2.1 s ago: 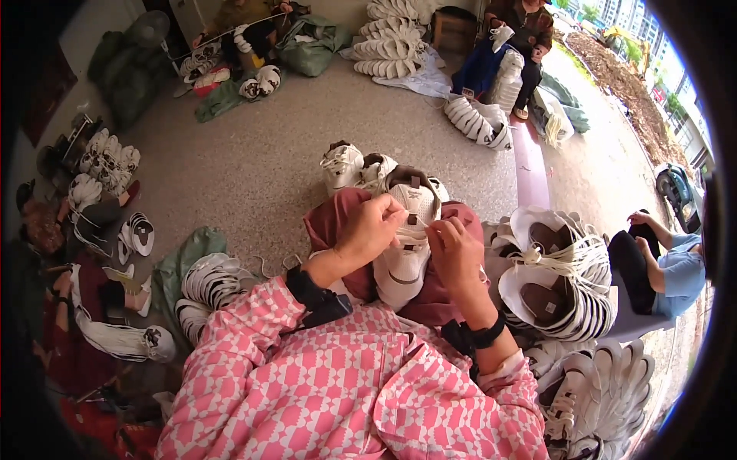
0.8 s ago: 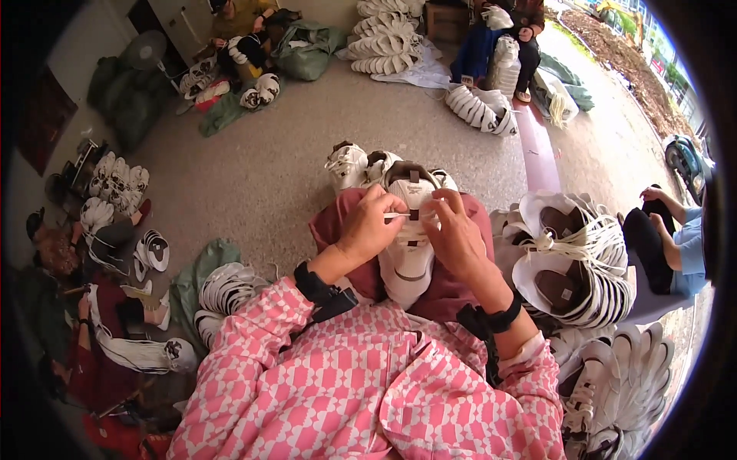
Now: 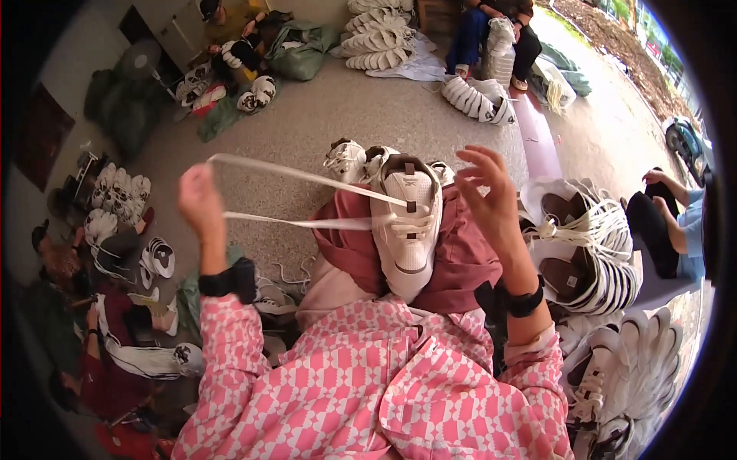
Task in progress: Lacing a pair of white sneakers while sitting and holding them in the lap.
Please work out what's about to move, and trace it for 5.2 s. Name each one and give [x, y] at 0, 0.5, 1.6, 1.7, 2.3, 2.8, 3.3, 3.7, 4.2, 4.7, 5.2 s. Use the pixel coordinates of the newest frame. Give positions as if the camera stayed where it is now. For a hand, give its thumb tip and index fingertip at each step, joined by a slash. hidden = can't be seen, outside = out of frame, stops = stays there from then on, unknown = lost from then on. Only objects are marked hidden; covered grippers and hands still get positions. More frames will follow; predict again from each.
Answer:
white shoelace: [346, 202] [375, 216] [405, 220] [406, 220] [410, 224] [413, 221] [417, 209] [425, 213] [418, 217] [423, 213] [416, 222]
left hand: [213, 171]/[212, 170] [307, 215]/[309, 224] [398, 206]/[396, 204] [400, 207]/[398, 204] [405, 212]/[404, 209] [406, 211]/[403, 210] [387, 221]/[388, 209] [363, 213]/[356, 208] [349, 208]/[333, 222] [420, 201]/[420, 193] [420, 211]/[419, 204]
right hand: [457, 185]/[457, 161] [445, 200]/[442, 191] [419, 187]/[421, 180] [419, 186]/[421, 180] [429, 219]/[431, 172] [430, 214]/[431, 207] [534, 178]/[528, 173] [599, 231]/[596, 217] [592, 237]/[592, 221] [473, 199]/[468, 196] [444, 215]/[441, 212]

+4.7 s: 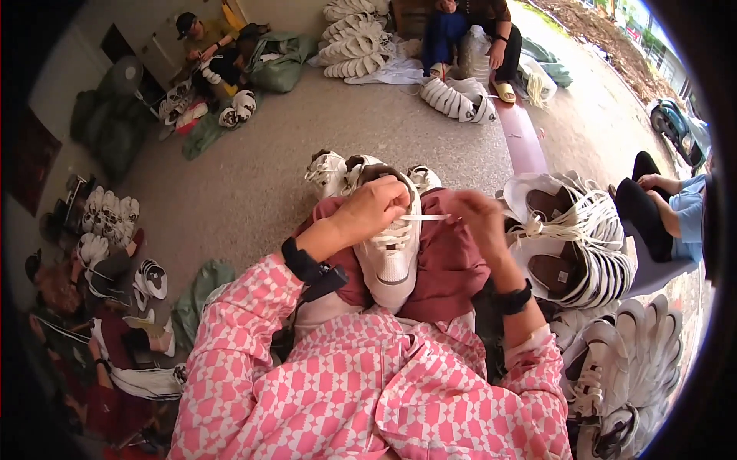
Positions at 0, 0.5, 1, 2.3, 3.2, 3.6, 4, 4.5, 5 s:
white shoelace: [405, 221] [399, 230] [400, 229] [383, 224] stops
left hand: [402, 209]/[401, 201] [403, 218]/[401, 211] [402, 217]/[400, 208] [309, 214]/[305, 212] [388, 177]/[379, 107] [339, 154]/[323, 93] [387, 163]/[374, 100] [401, 161]/[391, 129] [390, 144]/[360, 102]
right hand: [455, 202]/[450, 200] [426, 220]/[424, 218] [423, 218]/[421, 211] [431, 210]/[422, 200] [458, 186]/[473, 122] [547, 216]/[566, 157] [545, 217]/[563, 161] [520, 225]/[528, 171] [490, 210]/[494, 150]

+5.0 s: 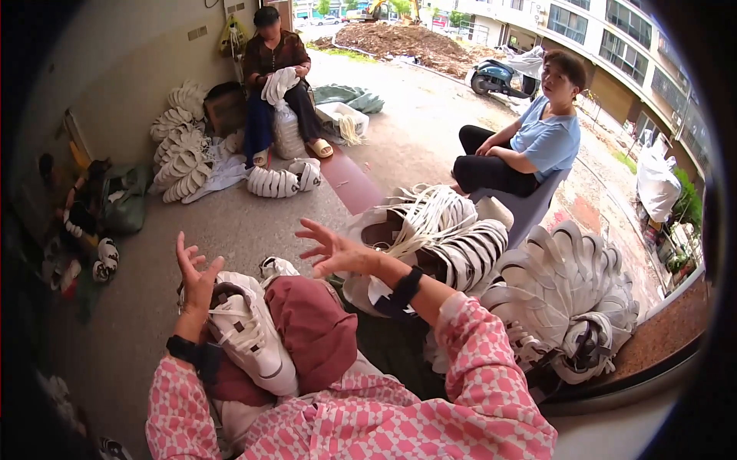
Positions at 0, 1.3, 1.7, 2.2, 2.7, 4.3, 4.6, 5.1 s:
white sneaker with brown trim: [251, 332] [251, 332] [251, 335] [237, 342] [237, 342] [254, 338] stops
left hand: [218, 261]/[182, 233] [224, 296]/[194, 252] [239, 326]/[228, 290] unknown
right hand: [315, 276]/[303, 220] [306, 294]/[291, 231] [326, 332]/[303, 279] [320, 355]/[282, 310] [323, 358]/[292, 315] [275, 309]/[275, 304] [280, 309]/[281, 303] [272, 314]/[276, 310]

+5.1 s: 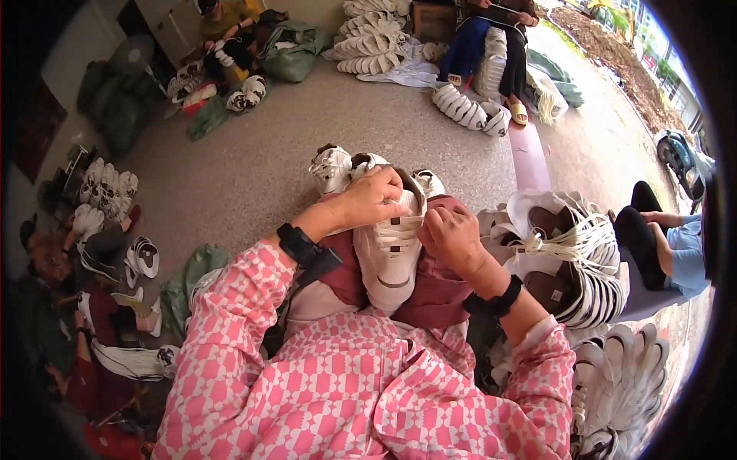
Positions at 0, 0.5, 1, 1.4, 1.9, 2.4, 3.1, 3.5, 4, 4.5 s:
white shoelace: [396, 229] [393, 227] [384, 223] [376, 224] [389, 224] [386, 230] [381, 233] [414, 232] [388, 233] [385, 233]
left hand: [402, 212]/[388, 206] [402, 192]/[398, 195] [361, 232]/[364, 241] [290, 198]/[304, 200] [210, 219]/[218, 211] [348, 212]/[353, 216] [375, 217]/[376, 222] [366, 217]/[360, 220] [363, 224]/[373, 207] [364, 223]/[363, 213]
right hand: [424, 227]/[431, 226] [424, 228]/[432, 230] [416, 203]/[422, 199] [421, 214]/[424, 223] [511, 297]/[510, 310] [432, 248]/[429, 238] [395, 237]/[394, 227] [372, 238]/[377, 231] [386, 206]/[385, 202] [386, 222]/[381, 220]

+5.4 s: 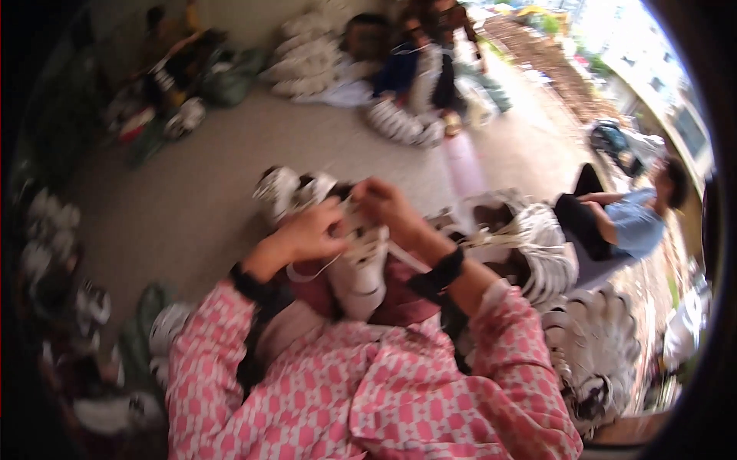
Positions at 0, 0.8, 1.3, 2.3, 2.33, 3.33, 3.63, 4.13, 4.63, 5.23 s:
white shoelace: [360, 243] [369, 234] [361, 239] [368, 235] [367, 235] [352, 227] stops
left hand: [345, 244]/[337, 231] [343, 237]/[343, 236] [356, 208]/[349, 203] [349, 199]/[354, 187] [346, 198]/[352, 186] [349, 199]/[357, 187] [349, 198]/[358, 190] [351, 199]/[360, 191] [342, 213]/[355, 187] [339, 182]/[353, 197]
right hand: [357, 193]/[354, 196] [469, 155]/[463, 153] [381, 213]/[375, 191] [392, 240]/[388, 240] [390, 246]/[386, 246] [376, 230]/[373, 224] [378, 242]/[379, 235] [382, 233]/[385, 226] [391, 234]/[398, 226] [381, 227]/[382, 235]

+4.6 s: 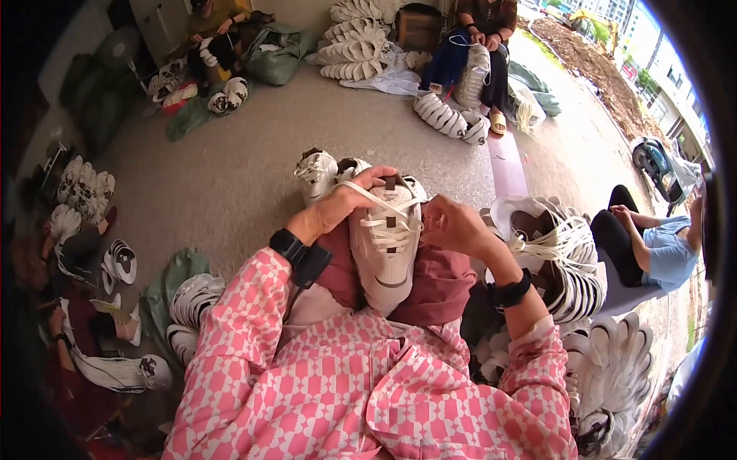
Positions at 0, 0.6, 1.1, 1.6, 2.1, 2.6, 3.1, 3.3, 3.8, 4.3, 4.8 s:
white shoelace: [390, 219] [390, 218] [392, 219] [395, 220] [403, 215] [404, 210] [405, 208] [399, 206] [392, 218] [394, 216] [388, 223]
left hand: [380, 201]/[397, 176] [380, 169]/[394, 186] [367, 177]/[375, 191] [389, 198]/[393, 196] [412, 201]/[398, 205] [404, 187]/[403, 209] [390, 124]/[421, 159] [311, 100]/[332, 119] [273, 218]/[280, 218] [265, 188]/[272, 186] [284, 181]/[294, 185]
right hand: [429, 228]/[437, 221] [419, 220]/[419, 228] [435, 207]/[426, 222] [425, 192]/[428, 203] [432, 156]/[426, 160] [452, 155]/[431, 158] [433, 169]/[415, 179] [443, 166]/[417, 178] [486, 183]/[477, 179] [494, 195]/[486, 190] [443, 199]/[435, 202]

